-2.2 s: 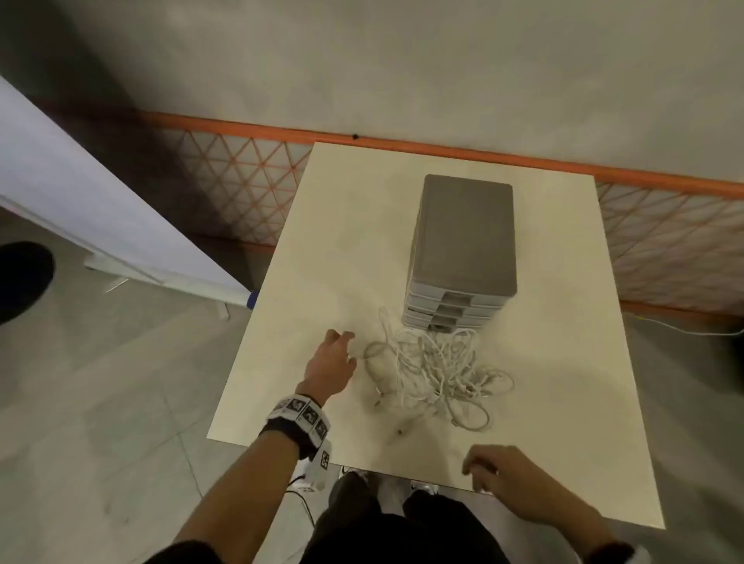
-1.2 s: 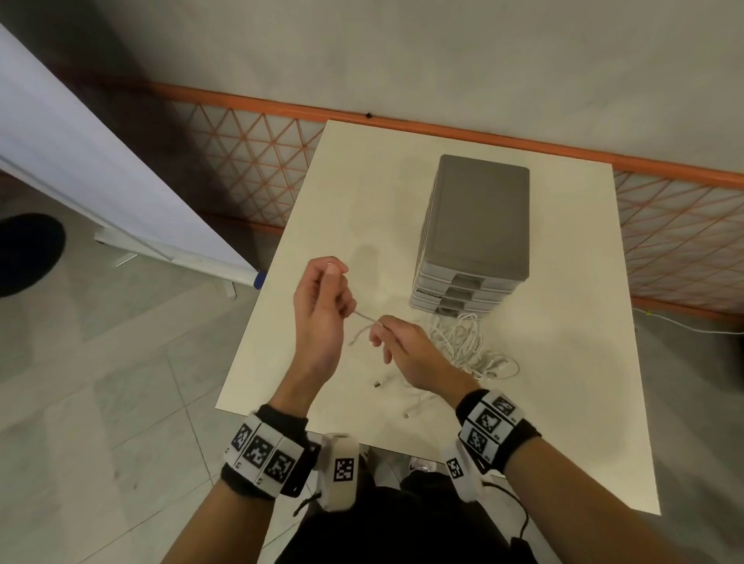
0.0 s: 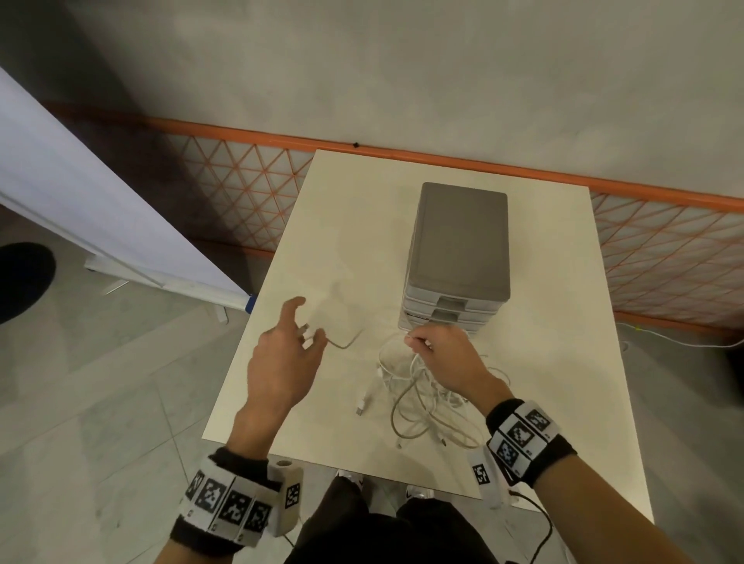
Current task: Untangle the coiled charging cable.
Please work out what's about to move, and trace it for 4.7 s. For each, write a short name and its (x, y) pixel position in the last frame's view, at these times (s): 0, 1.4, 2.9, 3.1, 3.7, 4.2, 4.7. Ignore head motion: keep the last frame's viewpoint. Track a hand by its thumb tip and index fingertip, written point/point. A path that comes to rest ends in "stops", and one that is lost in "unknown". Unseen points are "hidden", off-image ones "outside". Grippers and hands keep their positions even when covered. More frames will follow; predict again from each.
tangled bunch of white charging cables: (418, 390) (412, 402) (410, 390) (402, 388) (406, 382) (410, 384) (392, 379)
left hand: (320, 329)/(309, 305) (412, 345)/(397, 345) (402, 338)/(394, 349) (388, 326)/(388, 338) (394, 337)/(385, 326) (394, 335)/(392, 344) (358, 315)/(358, 325)
right hand: (407, 338)/(412, 352) (415, 351)/(414, 360) (409, 341)/(404, 344) (417, 346)/(426, 361) (401, 326)/(397, 326) (402, 331)/(394, 304) (389, 320)/(385, 321)

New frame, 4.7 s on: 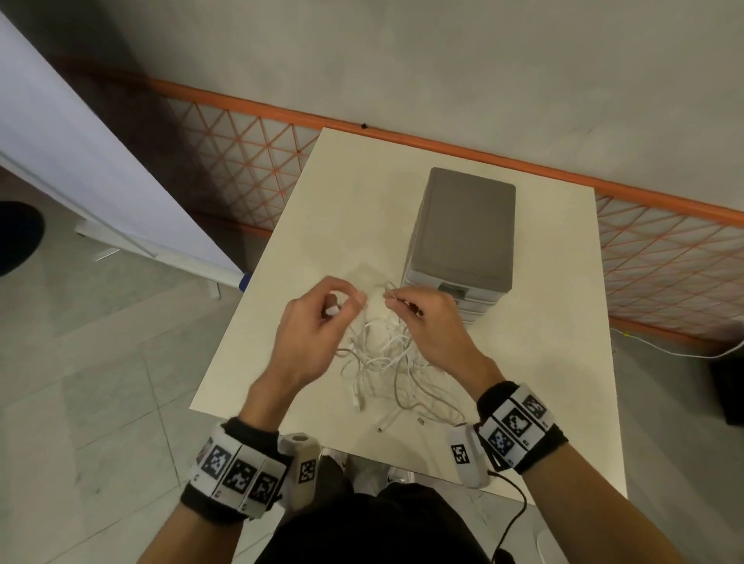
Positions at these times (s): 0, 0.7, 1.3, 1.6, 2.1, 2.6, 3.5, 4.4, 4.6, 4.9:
tangled bunch of white charging cables: (389, 358) (367, 382) (397, 356) (359, 380) (403, 385) (394, 387) (405, 383) (396, 378) (400, 387) (405, 384)
left hand: (361, 291)/(359, 301) (177, 343)/(201, 345) (290, 352)/(298, 368) (309, 323)/(332, 331) (381, 277)/(384, 267) (350, 253)/(369, 261) (412, 348)/(401, 335) (323, 314)/(317, 297) (396, 342)/(394, 313) (378, 323)/(374, 332)
right hand: (390, 301)/(385, 302) (359, 515)/(354, 499) (363, 398)/(356, 397) (358, 327)/(356, 325) (384, 290)/(387, 301) (379, 317)/(378, 322) (407, 336)/(402, 356) (420, 334)/(423, 347) (406, 328)/(409, 343) (429, 320)/(418, 325)

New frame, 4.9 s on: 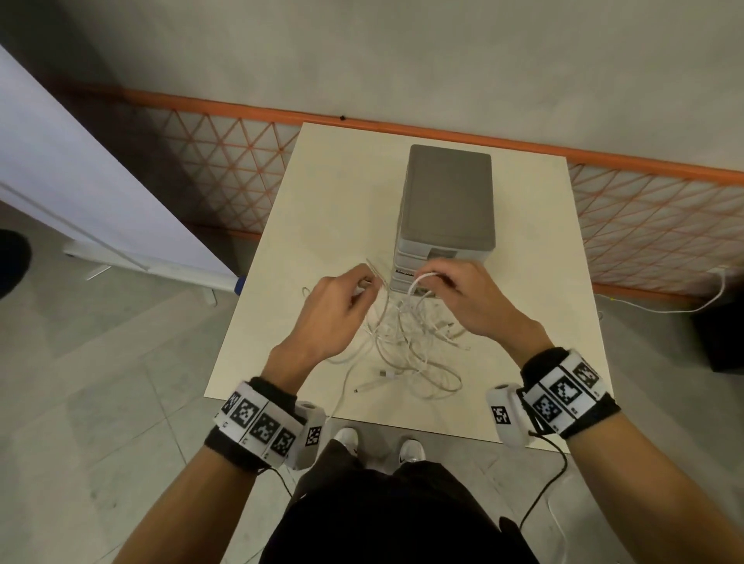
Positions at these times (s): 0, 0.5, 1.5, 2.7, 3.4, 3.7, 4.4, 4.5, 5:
tangled bunch of white charging cables: (407, 335) (397, 341) (400, 343) (374, 325) (344, 335) (379, 329) (394, 346) (388, 346) (370, 332)
left hand: (376, 281)/(374, 290) (381, 268)/(383, 289) (399, 287)/(399, 275) (263, 257)/(274, 272) (185, 294)/(197, 324) (194, 289)/(214, 311) (382, 242)/(385, 263) (369, 233)/(380, 254) (257, 208)/(278, 235)
right hand: (422, 276)/(413, 283) (397, 286)/(398, 298) (416, 280)/(396, 279) (384, 347)/(383, 354) (378, 392)/(378, 394) (384, 380)/(380, 377) (383, 265)/(387, 270) (378, 271)/(387, 267) (389, 317)/(394, 335)

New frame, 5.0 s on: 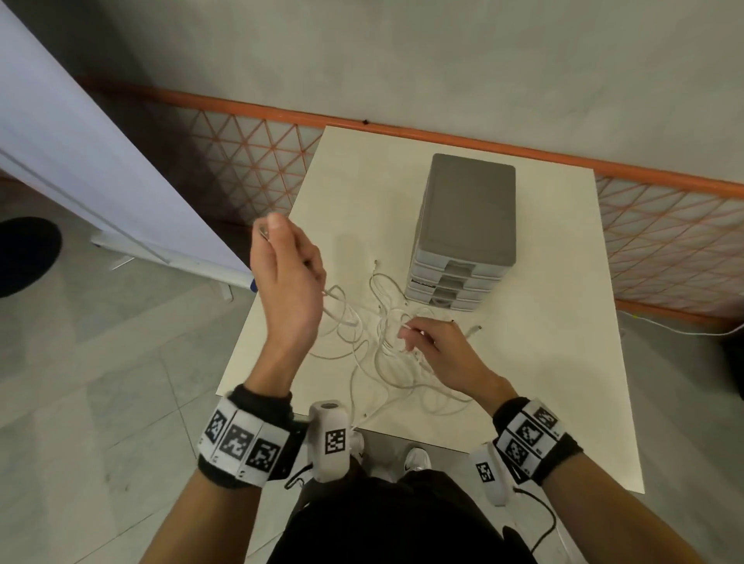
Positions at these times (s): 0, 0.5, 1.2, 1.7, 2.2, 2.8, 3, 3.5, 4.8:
tangled bunch of white charging cables: (384, 345) (402, 349) (387, 352) (399, 358) (382, 350) (385, 365) (393, 362) (384, 356) (379, 356)
left hand: (278, 218)/(297, 246) (388, 284)/(385, 286) (303, 263)/(310, 275) (388, 299)/(394, 290) (295, 261)/(305, 281) (372, 311)/(370, 281) (371, 298)/(366, 305) (312, 282)/(323, 272) (269, 266)/(288, 263)
right hand: (403, 329)/(407, 348) (399, 281)/(408, 308) (400, 319)/(402, 337) (393, 289)/(408, 317) (392, 313)/(390, 330) (383, 299)/(391, 317) (385, 294)/(387, 307) (405, 305)/(402, 321) (405, 317)/(411, 339)

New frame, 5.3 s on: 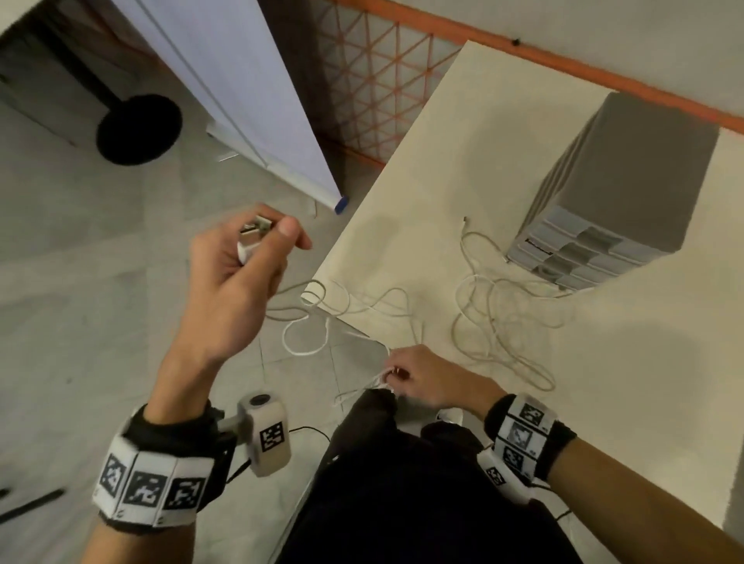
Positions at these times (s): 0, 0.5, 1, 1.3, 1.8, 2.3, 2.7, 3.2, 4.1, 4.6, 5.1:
tangled bunch of white charging cables: (395, 314) (368, 323) (408, 313) (408, 314) (477, 294) (494, 289) (482, 290) (542, 295) (491, 286) (518, 302) (502, 301)
left hand: (289, 217)/(305, 245) (318, 253)/(316, 287) (390, 211)/(383, 235) (392, 194)/(388, 218) (501, 186)/(489, 207) (497, 140)/(495, 184) (432, 102)/(429, 152) (561, 247)/(546, 229) (445, 214)/(454, 222) (535, 284)/(545, 266) (534, 238)/(512, 262)
right hand: (388, 376)/(386, 385) (414, 349)/(406, 341) (466, 239)/(467, 251) (462, 229)/(460, 226) (481, 222)/(480, 221) (502, 264)/(497, 280) (501, 327)/(493, 338) (562, 262)/(566, 284) (562, 288)/(552, 298) (566, 284)/(546, 271) (558, 291)/(549, 293)

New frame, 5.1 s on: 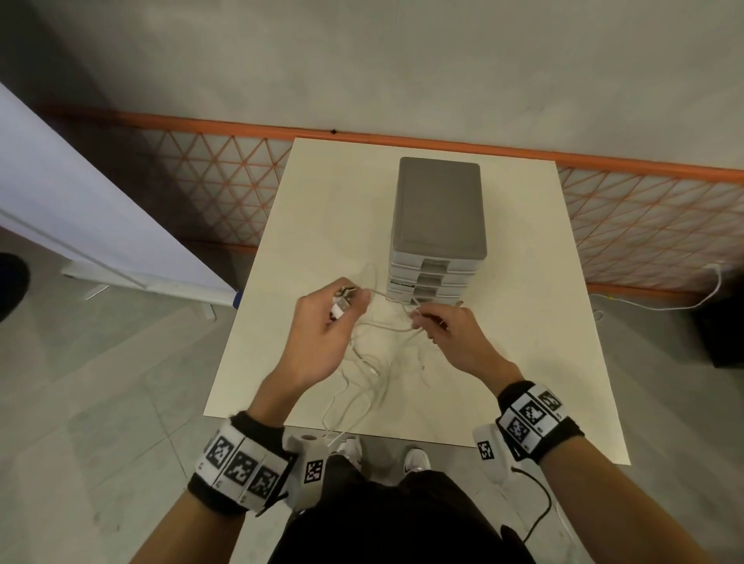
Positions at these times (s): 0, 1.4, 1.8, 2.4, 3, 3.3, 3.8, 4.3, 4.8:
tangled bunch of white charging cables: (372, 347) (368, 346) (384, 351) (388, 351) (364, 357) (295, 386) (232, 444) (285, 410) (294, 399)
left hand: (363, 291)/(357, 315) (356, 310)/(353, 333) (377, 318)/(371, 299) (384, 315)/(374, 333) (328, 330)/(330, 317) (208, 339)/(221, 349) (37, 437)/(60, 465) (230, 368)/(225, 395) (251, 349)/(251, 379)
right hand: (418, 318)/(414, 322) (415, 317)/(410, 313) (409, 313)/(403, 306) (416, 319)/(411, 325) (408, 316)/(411, 312) (341, 389)/(338, 391) (336, 459)/(335, 462) (336, 367)/(341, 368) (319, 344)/(323, 352)

